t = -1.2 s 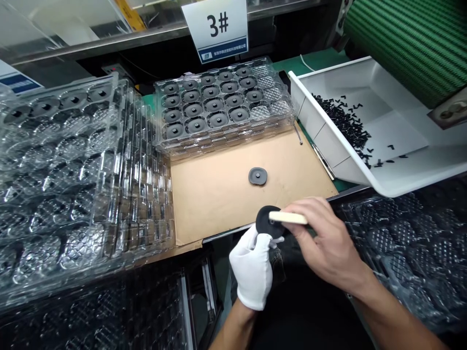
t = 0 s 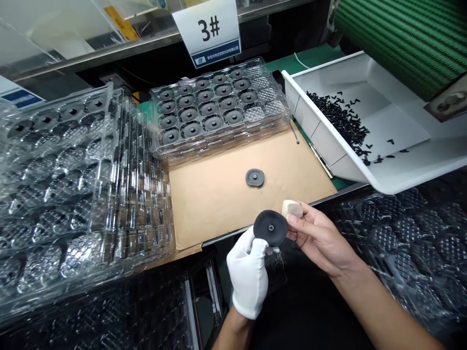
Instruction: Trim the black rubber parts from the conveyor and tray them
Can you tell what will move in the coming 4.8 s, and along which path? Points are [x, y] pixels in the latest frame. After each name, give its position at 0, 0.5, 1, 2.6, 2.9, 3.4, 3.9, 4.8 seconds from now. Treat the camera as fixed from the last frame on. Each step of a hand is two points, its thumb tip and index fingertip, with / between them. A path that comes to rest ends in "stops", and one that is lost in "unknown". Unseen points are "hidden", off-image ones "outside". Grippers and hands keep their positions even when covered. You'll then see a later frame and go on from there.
black oval rubber part: [271, 227] [271, 229] [270, 226] [72, 167] [104, 171] [146, 153] [201, 208] [248, 263]
cream wedge-shaped rubbing block: [292, 209] [291, 207] [290, 206] [295, 202] [284, 182] [280, 178] stops
left hand: [261, 233]/[269, 229] [265, 237]/[272, 240] [279, 245]/[263, 222] unknown
right hand: [287, 215]/[285, 212] [288, 215]/[285, 212] [285, 215]/[284, 211] [287, 206]/[287, 199] [278, 186]/[281, 183] [276, 182]/[279, 177] stops

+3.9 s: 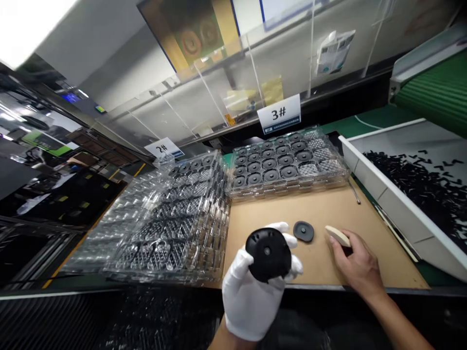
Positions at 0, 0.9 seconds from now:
black oval rubber part: [268, 254] [293, 315]
left hand: [249, 252]/[276, 240] [272, 299]/[311, 295]

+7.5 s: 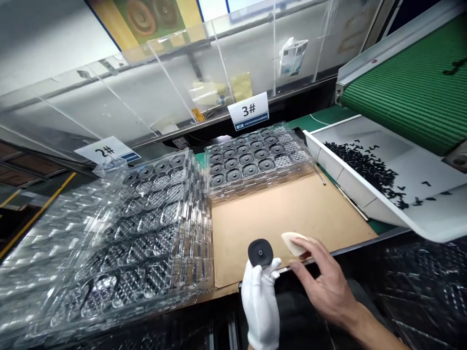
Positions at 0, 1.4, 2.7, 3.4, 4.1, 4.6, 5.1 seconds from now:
black oval rubber part: hidden [277, 261] [298, 297] [258, 277] [267, 242] [269, 225] [278, 233]
cream wedge-shaped rubbing block: [294, 242] [298, 277] [293, 271] [249, 252] [292, 233] [293, 247] [302, 206]
right hand: [292, 265]/[289, 242] [306, 285]/[292, 272] [304, 272]/[289, 271] [253, 250]/[245, 256] [302, 235]/[284, 232] [302, 251]/[285, 239] [310, 213]/[299, 204]

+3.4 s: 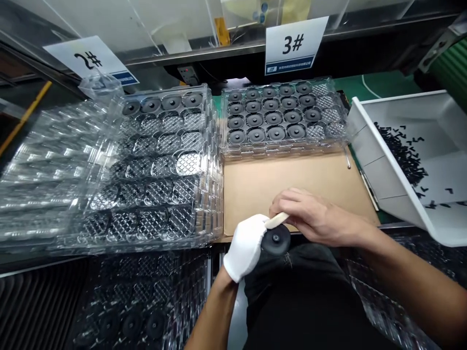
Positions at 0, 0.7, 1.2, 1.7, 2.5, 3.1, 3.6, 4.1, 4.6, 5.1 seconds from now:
black oval rubber part: [276, 239] [298, 215] [302, 199] [308, 208] [313, 208] [309, 207] [315, 223] [315, 219] [306, 217] [310, 220]
cream wedge-shaped rubbing block: [277, 220] [336, 214] [337, 228] [352, 191] [349, 205] [346, 227] [348, 219] [350, 213] [330, 226] [334, 224]
left hand: [267, 223]/[273, 228] [284, 209]/[295, 208] [299, 209]/[302, 214] [307, 215]/[309, 213] [312, 216]/[312, 212] [308, 216]/[310, 216] [304, 221]/[310, 215] [308, 223]/[314, 224] [302, 224]/[307, 228] [304, 226]/[311, 232]
right hand: [283, 219]/[273, 222] [341, 218]/[326, 212] [337, 231]/[328, 220] [357, 199]/[351, 188] [350, 213]/[344, 199] [347, 230]/[338, 217] [351, 224]/[340, 214] [346, 218]/[338, 209] [337, 230]/[324, 222] [335, 230]/[322, 222]

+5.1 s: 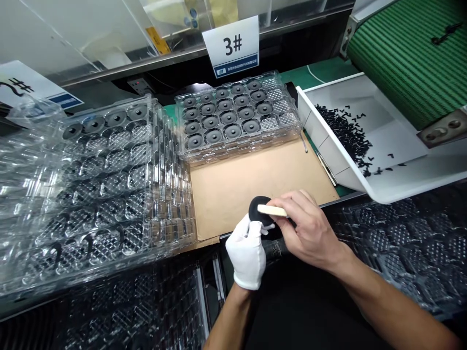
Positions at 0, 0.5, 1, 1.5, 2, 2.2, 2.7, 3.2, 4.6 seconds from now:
black oval rubber part: [261, 210] [257, 210] [263, 210] [265, 214] [265, 214] [264, 214] [265, 214] [264, 215] [237, 168]
cream wedge-shaped rubbing block: [272, 210] [277, 189] [279, 177] stops
left hand: [256, 218]/[264, 221] [250, 219]/[259, 222] [269, 220]/[248, 199] [270, 223]/[260, 201] [272, 223]/[265, 203] [269, 221]/[265, 204] [268, 220]/[268, 206] [265, 219]/[270, 210] [210, 163]/[249, 144]
right hand: [277, 215]/[265, 210] [279, 196]/[283, 184] [272, 212]/[267, 201] [269, 217]/[266, 208] [268, 213]/[266, 208] [268, 212]/[266, 206] [268, 213]/[266, 206] [267, 212]/[266, 206] [291, 189]/[290, 190]

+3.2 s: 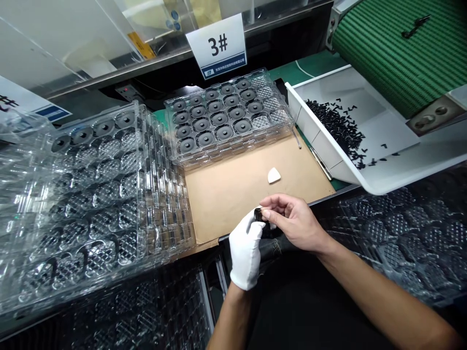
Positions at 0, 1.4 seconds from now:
black oval rubber part: [259, 215] [220, 171]
left hand: [260, 219]/[265, 209] [190, 169]/[232, 145]
right hand: [262, 212]/[260, 206] [287, 186]/[286, 187]

